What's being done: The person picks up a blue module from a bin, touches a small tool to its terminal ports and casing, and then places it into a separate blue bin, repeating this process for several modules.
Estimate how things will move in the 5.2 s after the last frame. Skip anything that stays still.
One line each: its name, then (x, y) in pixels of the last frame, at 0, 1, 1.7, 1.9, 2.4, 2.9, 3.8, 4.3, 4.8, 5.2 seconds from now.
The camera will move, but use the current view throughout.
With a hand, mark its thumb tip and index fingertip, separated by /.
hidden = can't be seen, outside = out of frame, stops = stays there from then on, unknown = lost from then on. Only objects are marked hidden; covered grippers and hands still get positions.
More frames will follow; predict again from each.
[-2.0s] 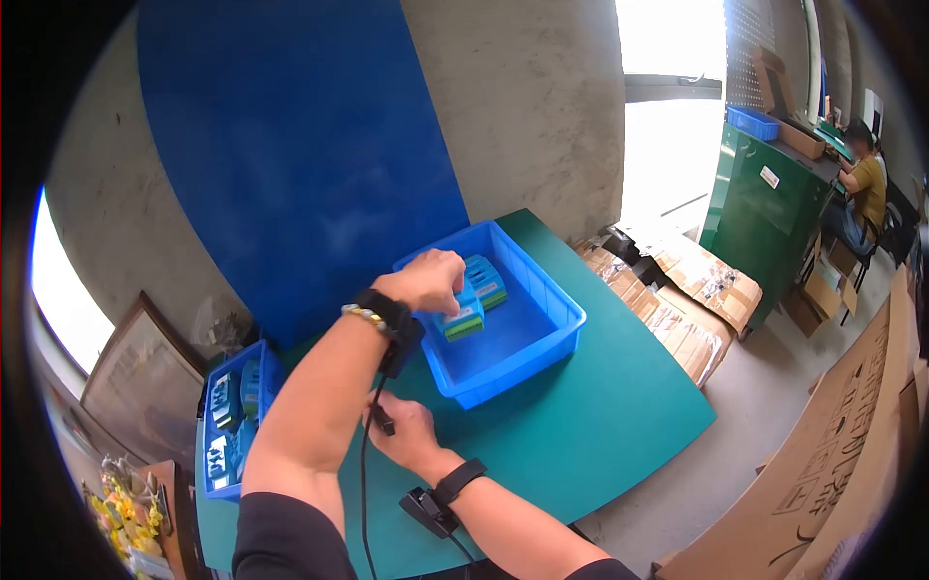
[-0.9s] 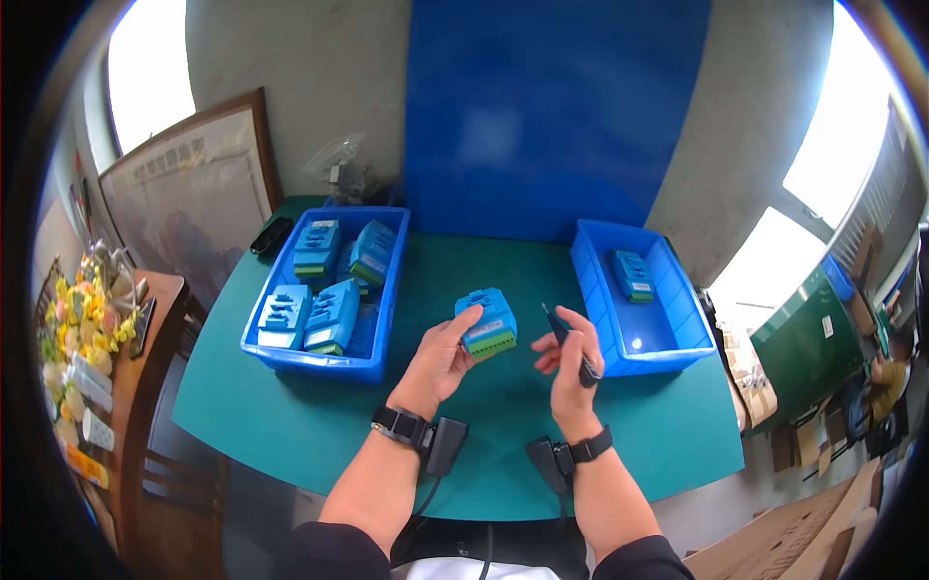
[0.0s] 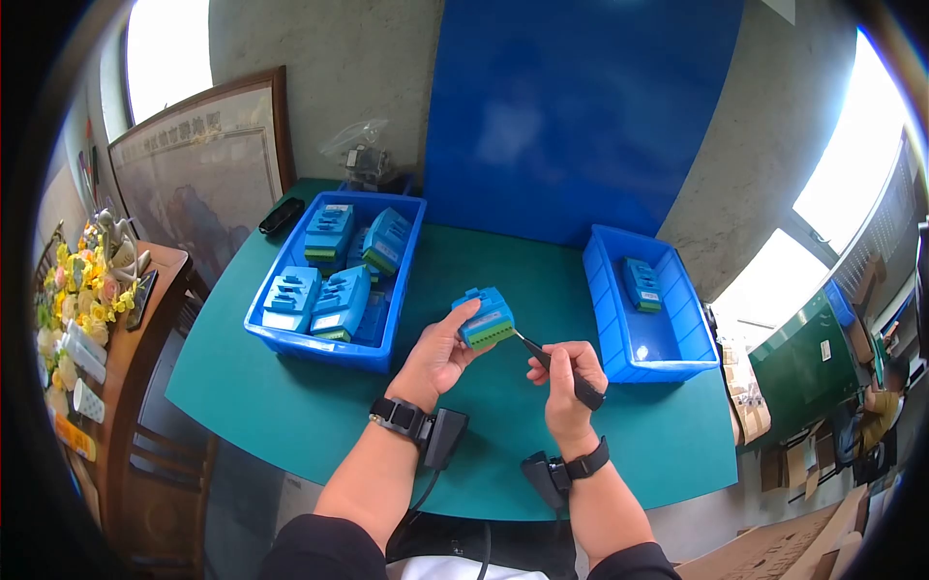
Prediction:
black screwdriver-like tool: (563, 371) (540, 387) (559, 353) (555, 359) (568, 373) (549, 379) (561, 373) (585, 350) stops
blue module with green terminals: (483, 318) (487, 316) (498, 300) (506, 307) (476, 304) (466, 309) (502, 331) (502, 335) (495, 317) (556, 309)
left hand: (474, 303)/(480, 303) (476, 305)/(484, 307) (488, 307)/(494, 290) (507, 318)/(504, 298) (455, 288)/(492, 290) (425, 278)/(479, 285) (463, 288)/(522, 308) (474, 291)/(520, 312) (484, 303)/(499, 304) (599, 289)/(552, 264)
right hand: (556, 349)/(547, 350) (521, 367)/(522, 366) (534, 341)/(545, 328) (537, 344)/(549, 332) (551, 352)/(546, 352) (521, 367)/(522, 366) (540, 358)/(535, 348) (575, 334)/(568, 330) (587, 327)/(563, 332) (576, 323)/(558, 333)

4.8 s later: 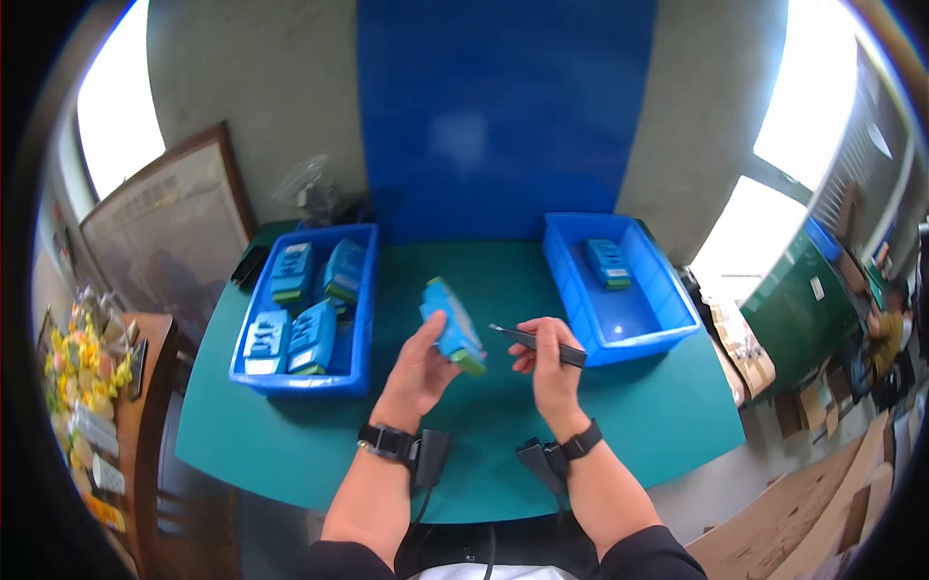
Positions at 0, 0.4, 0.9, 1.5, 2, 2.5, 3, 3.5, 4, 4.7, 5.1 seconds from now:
black screwdriver-like tool: (541, 344) (552, 344) (532, 346) (532, 344) (532, 341) (559, 337) (557, 331) (553, 334) (525, 359) (564, 337) (536, 356)
blue module with green terminals: (453, 326) (509, 307) (599, 266) (590, 269) stops
blue module with green terminals: (608, 264) (608, 264) (608, 264) (613, 272) (605, 239) (503, 344) (486, 340) (476, 332) (440, 316) (447, 329) (447, 328)
left hand: (437, 315)/(456, 312) (541, 281)/(497, 264) (625, 273)/(590, 235) (623, 275)/(617, 256) (606, 225)/(605, 225) (475, 345)/(483, 342) (477, 339)/(468, 326) (473, 334)/(474, 315) (429, 318)/(431, 307) (452, 344)/(438, 309) (437, 348)/(439, 312)
right hand: (543, 319)/(522, 328) (536, 316)/(521, 329) (513, 330)/(512, 332) (482, 341)/(480, 337) (513, 325)/(516, 318) (539, 315)/(533, 311) (565, 313)/(544, 302) (550, 316)/(536, 313) (498, 347)/(502, 349) (549, 318)/(549, 326) (512, 347)/(511, 336)

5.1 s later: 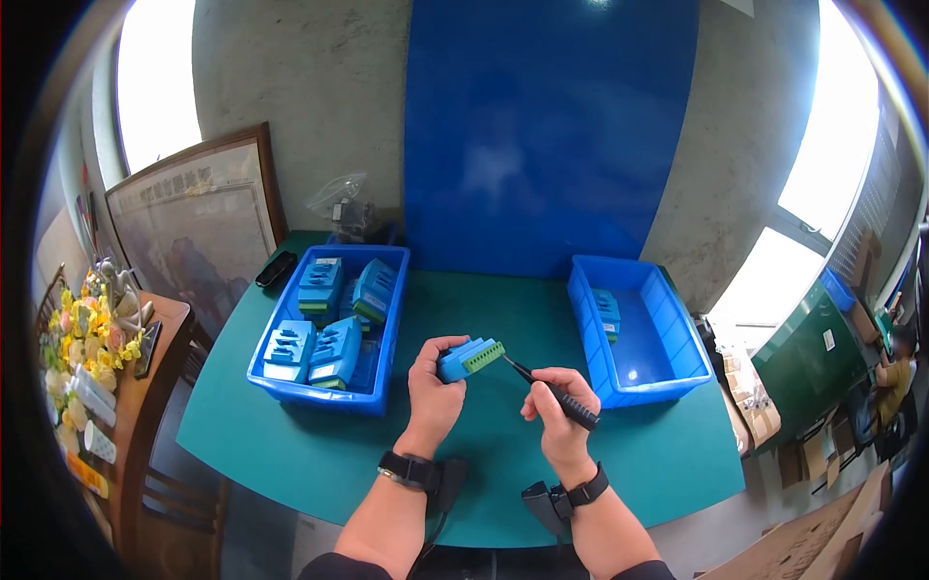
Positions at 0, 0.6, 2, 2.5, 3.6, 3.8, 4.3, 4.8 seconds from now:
black screwdriver-like tool: (556, 394) (554, 389) (567, 383) (545, 394) (532, 400) (535, 397) (548, 387) (554, 388)
blue module with green terminals: (470, 358) (473, 360) (487, 301) (646, 314) (635, 311) stops
left hand: (460, 377)/(465, 343) (463, 379)/(470, 345) (490, 305)/(488, 298) (679, 309)/(645, 285) (652, 354)/(648, 322) (641, 359)/(635, 352) (616, 301)/(600, 273) (386, 298)/(359, 282)
right hand: (534, 384)/(534, 373) (536, 377)/(533, 370) (553, 367)/(560, 361) (529, 372)/(540, 361) (512, 380)/(527, 361) (518, 380)/(531, 365) (531, 369)/(538, 367) (541, 371)/(543, 370)

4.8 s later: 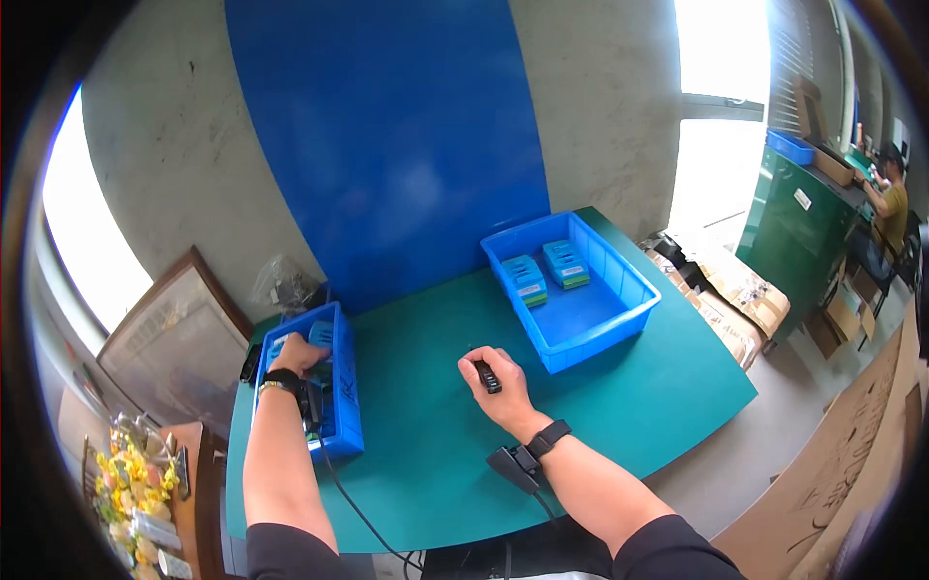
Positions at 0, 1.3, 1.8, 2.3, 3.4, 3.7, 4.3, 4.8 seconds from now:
black screwdriver-like tool: (485, 374) (452, 422) (458, 421) (471, 398) (472, 376) (465, 376) (479, 390) (486, 390)
blue module with green terminals: (319, 338) (398, 375) (399, 372) (391, 361) (422, 373) (428, 376) (398, 366) (396, 362)
left hand: (331, 351)/(309, 346) (397, 377)/(411, 369) (395, 375)/(409, 366) (406, 382)/(399, 362) (435, 407)/(425, 368) (423, 394)/(409, 365) (394, 376)/(398, 361) (403, 381)/(378, 356)
right hand: (463, 364)/(470, 362) (430, 416)/(427, 402) (435, 413)/(432, 402) (449, 391)/(450, 381) (443, 372)/(456, 345) (438, 379)/(446, 353) (456, 376)/(450, 369) (464, 373)/(451, 377)

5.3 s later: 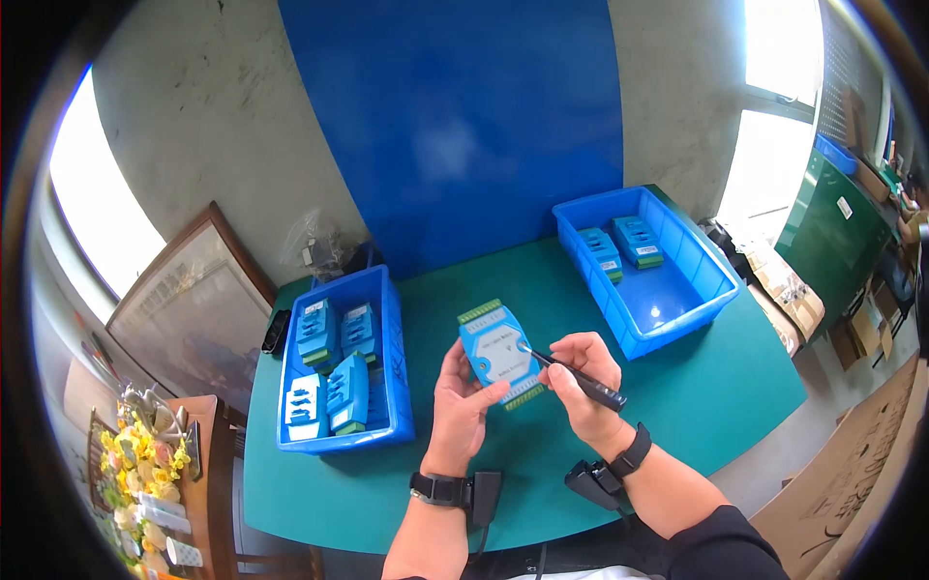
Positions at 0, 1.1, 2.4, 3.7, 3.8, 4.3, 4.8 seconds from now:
black screwdriver-like tool: (578, 378) (576, 348) (577, 356) (580, 346) (588, 346) (586, 368) (574, 389)
blue module with green terminals: (502, 354) (603, 264) (680, 285) stops
blue module with green terminals: (347, 393) hidden hidden (473, 346) (506, 353) (486, 351) (475, 352)
left hand: (506, 386)/(473, 335) (603, 223)/(630, 227) (615, 225)/(573, 225) (434, 294)/(470, 313) (454, 311)/(508, 326) (452, 331)/(460, 331) (435, 334)/(450, 332)
right hand: (549, 366)/(553, 352) (557, 334)/(563, 331) (560, 340)/(566, 336) (556, 332)/(558, 322) (563, 330)/(561, 324) (566, 359)/(562, 339) (551, 383)/(542, 370)

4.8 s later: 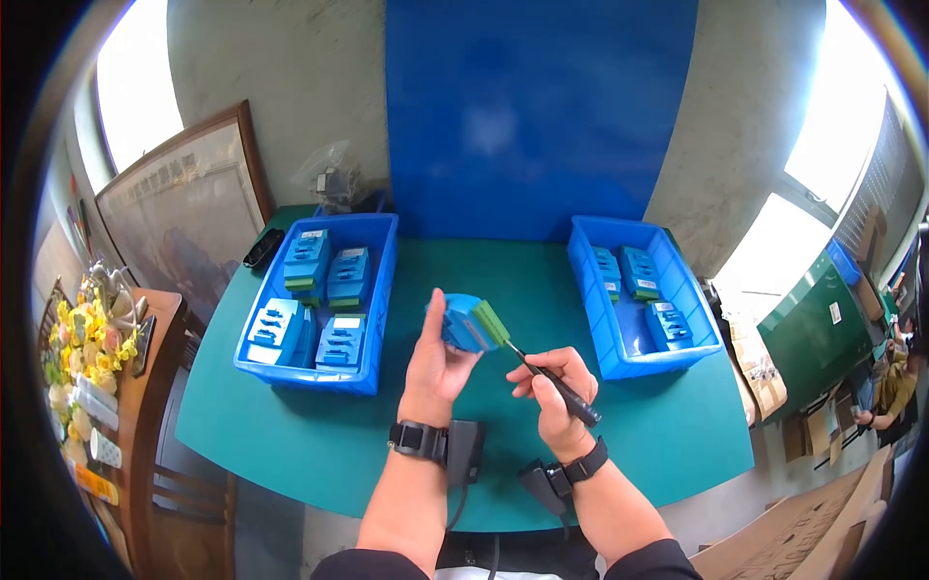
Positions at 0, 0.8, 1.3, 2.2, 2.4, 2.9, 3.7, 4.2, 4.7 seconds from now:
black screwdriver-like tool: (557, 386) (572, 356) (574, 363) (576, 351) (578, 354) (562, 369) (559, 379) (554, 392) (544, 394)
blue module with green terminals: (470, 323) (518, 313) (513, 311) (531, 323) (541, 310) (491, 313) (482, 295) (473, 303) (475, 306)
left hand: (435, 294)/(449, 297) (499, 317)/(513, 304) (498, 317)/(504, 298) (508, 330)/(514, 299) (496, 315)/(502, 305) (477, 309)/(482, 294) (471, 314)/(464, 276) (478, 312)/(453, 276) (491, 325)/(444, 271)
right hand: (537, 374)/(531, 359) (551, 331)/(554, 322) (562, 340)/(562, 330) (552, 331)/(561, 317) (550, 333)/(574, 315) (543, 358)/(540, 334) (545, 366)/(537, 344) (527, 374)/(523, 367) (519, 375)/(510, 373)

